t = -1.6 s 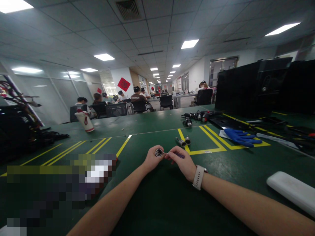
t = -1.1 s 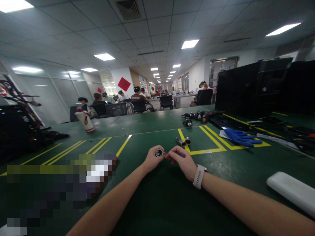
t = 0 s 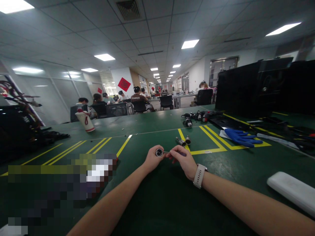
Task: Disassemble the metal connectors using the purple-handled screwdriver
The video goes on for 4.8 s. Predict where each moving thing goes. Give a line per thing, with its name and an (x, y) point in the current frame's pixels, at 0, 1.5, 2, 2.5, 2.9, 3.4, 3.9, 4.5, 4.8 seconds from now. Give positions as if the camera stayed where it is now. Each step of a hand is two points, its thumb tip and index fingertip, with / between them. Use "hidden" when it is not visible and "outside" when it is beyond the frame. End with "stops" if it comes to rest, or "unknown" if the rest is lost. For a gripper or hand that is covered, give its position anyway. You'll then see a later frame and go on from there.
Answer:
right hand: (170, 151)/(170, 154) (170, 151)/(172, 159) (172, 149)/(174, 157) (173, 149)/(175, 157) (171, 152)/(173, 160) (171, 151)/(172, 158) (172, 150)/(173, 159) (171, 152)/(173, 159) (169, 152)/(170, 158)

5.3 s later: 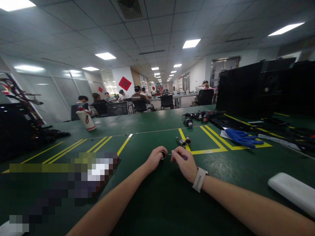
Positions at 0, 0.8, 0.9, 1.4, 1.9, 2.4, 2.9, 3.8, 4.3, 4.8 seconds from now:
purple-handled screwdriver: (178, 156) (177, 158) (176, 158) (180, 154) (179, 155) (180, 154) (179, 153) (178, 153) (181, 144) (181, 145)
round metal connector: (162, 155) (164, 156) (164, 156) (165, 156) (165, 157) (165, 158) (165, 158) (164, 155) (161, 149) (161, 150)
left hand: (163, 155)/(167, 156) (169, 159)/(168, 156) (169, 159)/(168, 156) (170, 161)/(170, 157) (167, 163)/(170, 160) (172, 164)/(170, 162) (173, 163)/(169, 161) (173, 161)/(168, 158) (172, 152)/(168, 150) (172, 152)/(168, 150)
right hand: (172, 151)/(173, 158) (171, 154)/(173, 162) (170, 155)/(172, 163) (175, 149)/(177, 158) (173, 152)/(176, 159) (174, 151)/(177, 157) (175, 148)/(177, 154) (175, 147)/(177, 153) (180, 138)/(180, 144) (179, 139)/(180, 145)

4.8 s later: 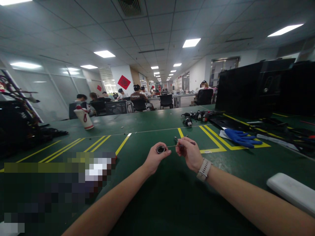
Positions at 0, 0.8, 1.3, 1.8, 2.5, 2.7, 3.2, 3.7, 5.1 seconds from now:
purple-handled screwdriver: (180, 145) (193, 133) (206, 136) (199, 139) (181, 148) (175, 166) (175, 168) (176, 166) (174, 164)
round metal connector: (160, 149) (191, 130) (203, 136) (201, 137) (193, 135) stops
round metal connector: (176, 140) (176, 140) (180, 141) (171, 150) (157, 164) (155, 162) (158, 166) (158, 165) (155, 163)
left hand: (172, 152)/(167, 149) (167, 156)/(166, 140) (185, 146)/(181, 134) (174, 151)/(176, 146) (169, 169)/(161, 161) (167, 167)/(160, 160) (167, 169)/(163, 168) (166, 168)/(162, 168) (163, 164)/(160, 165)
right hand: (178, 139)/(179, 145) (184, 134)/(187, 132) (201, 135)/(202, 132) (201, 137)/(201, 136) (179, 144)/(179, 153) (170, 160)/(170, 165) (169, 166)/(168, 167) (171, 164)/(170, 165) (170, 162)/(169, 163)

